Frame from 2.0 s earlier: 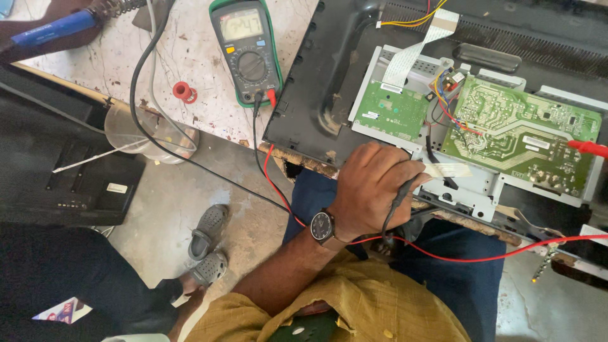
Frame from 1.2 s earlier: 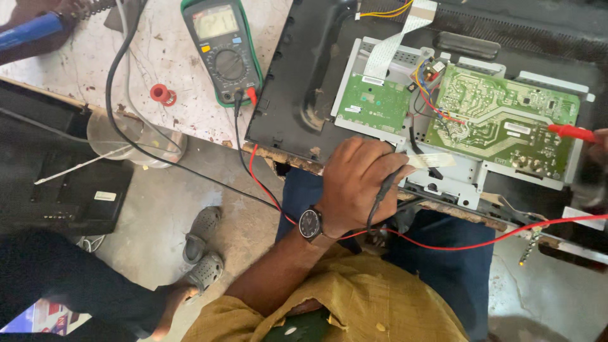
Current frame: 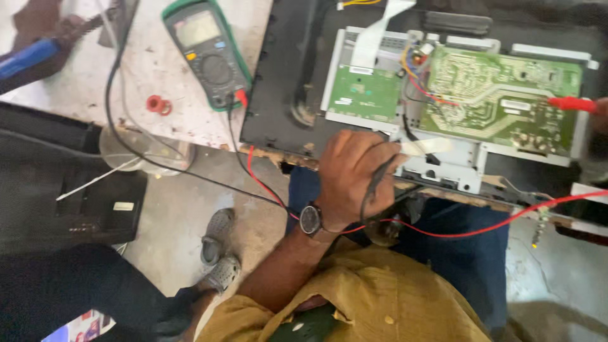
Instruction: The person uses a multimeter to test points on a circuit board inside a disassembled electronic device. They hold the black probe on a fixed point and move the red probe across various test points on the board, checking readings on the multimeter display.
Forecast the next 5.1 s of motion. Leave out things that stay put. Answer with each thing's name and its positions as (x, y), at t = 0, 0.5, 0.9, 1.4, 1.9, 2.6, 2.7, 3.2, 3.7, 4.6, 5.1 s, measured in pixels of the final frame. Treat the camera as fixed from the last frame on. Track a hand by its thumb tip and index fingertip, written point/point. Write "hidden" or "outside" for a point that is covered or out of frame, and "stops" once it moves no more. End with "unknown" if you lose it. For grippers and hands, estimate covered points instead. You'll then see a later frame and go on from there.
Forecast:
red multimeter probe: hidden hidden hidden outside outside outside outside outside (606, 102) outside outside

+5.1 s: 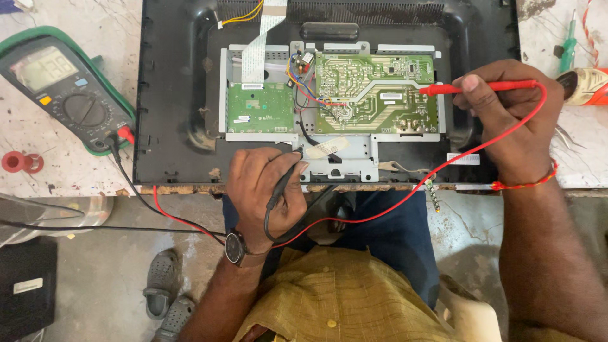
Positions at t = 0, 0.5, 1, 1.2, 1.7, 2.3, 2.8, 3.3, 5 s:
red multimeter probe: (478, 87) (466, 91) (477, 86) (481, 85) (487, 86) (485, 88) (463, 88) (464, 88) (482, 94)
black multimeter probe: (281, 184) (291, 190) (285, 193) (280, 188) (280, 186) (279, 187) (284, 191) (282, 192) (292, 193)
left hand: (299, 162)/(296, 156) (304, 170)/(298, 164) (296, 172)/(290, 163) (296, 170)/(294, 160) (297, 165)/(294, 159) (299, 164)/(295, 158) (295, 174)/(293, 165) (294, 171)/(288, 164) (303, 172)/(298, 164)
right hand: (467, 75)/(464, 83) (449, 85)/(447, 94) unknown

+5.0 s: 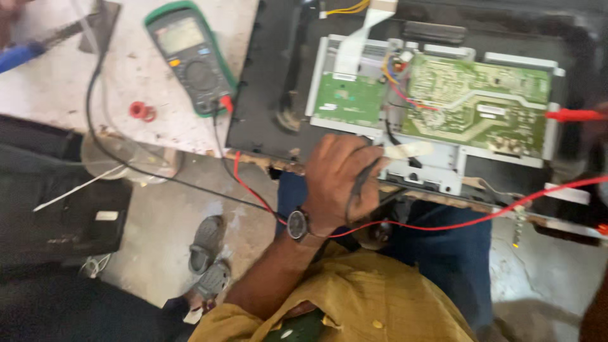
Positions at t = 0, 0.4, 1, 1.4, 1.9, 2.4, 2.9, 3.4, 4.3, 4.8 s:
red multimeter probe: (595, 115) (604, 115) outside outside outside outside (607, 112) (595, 119) (574, 118) (571, 115)
black multimeter probe: (362, 177) (358, 176) (351, 172) (350, 171) (352, 170) (354, 171) (352, 168) (353, 170) (358, 173) (348, 172)
left hand: (377, 159)/(376, 149) (372, 159)/(371, 150) (369, 158)/(372, 147) (370, 153)/(371, 147) (370, 155)/(374, 148) (370, 155)/(373, 143) (372, 153)/(373, 145) (375, 154)/(374, 146) (374, 158)/(373, 149) (366, 156)/(359, 145)

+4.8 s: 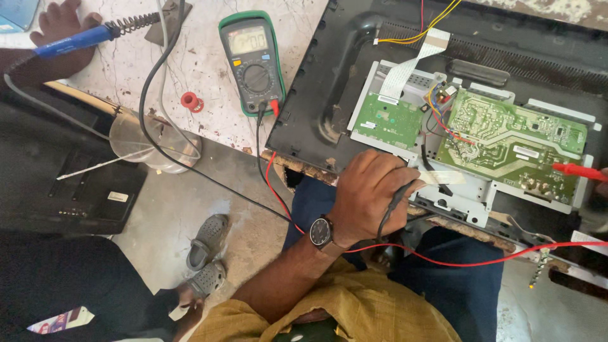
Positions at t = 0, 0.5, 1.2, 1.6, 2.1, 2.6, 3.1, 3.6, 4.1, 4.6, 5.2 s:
red multimeter probe: outside outside outside outside outside outside (541, 88) (519, 96) (516, 100) stops

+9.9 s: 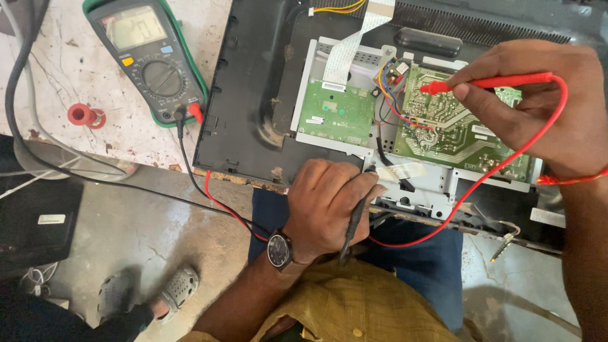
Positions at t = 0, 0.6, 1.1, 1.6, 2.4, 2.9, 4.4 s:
red multimeter probe: (486, 83) (485, 83) (486, 82) (487, 79) (484, 80) (482, 81) (479, 94)

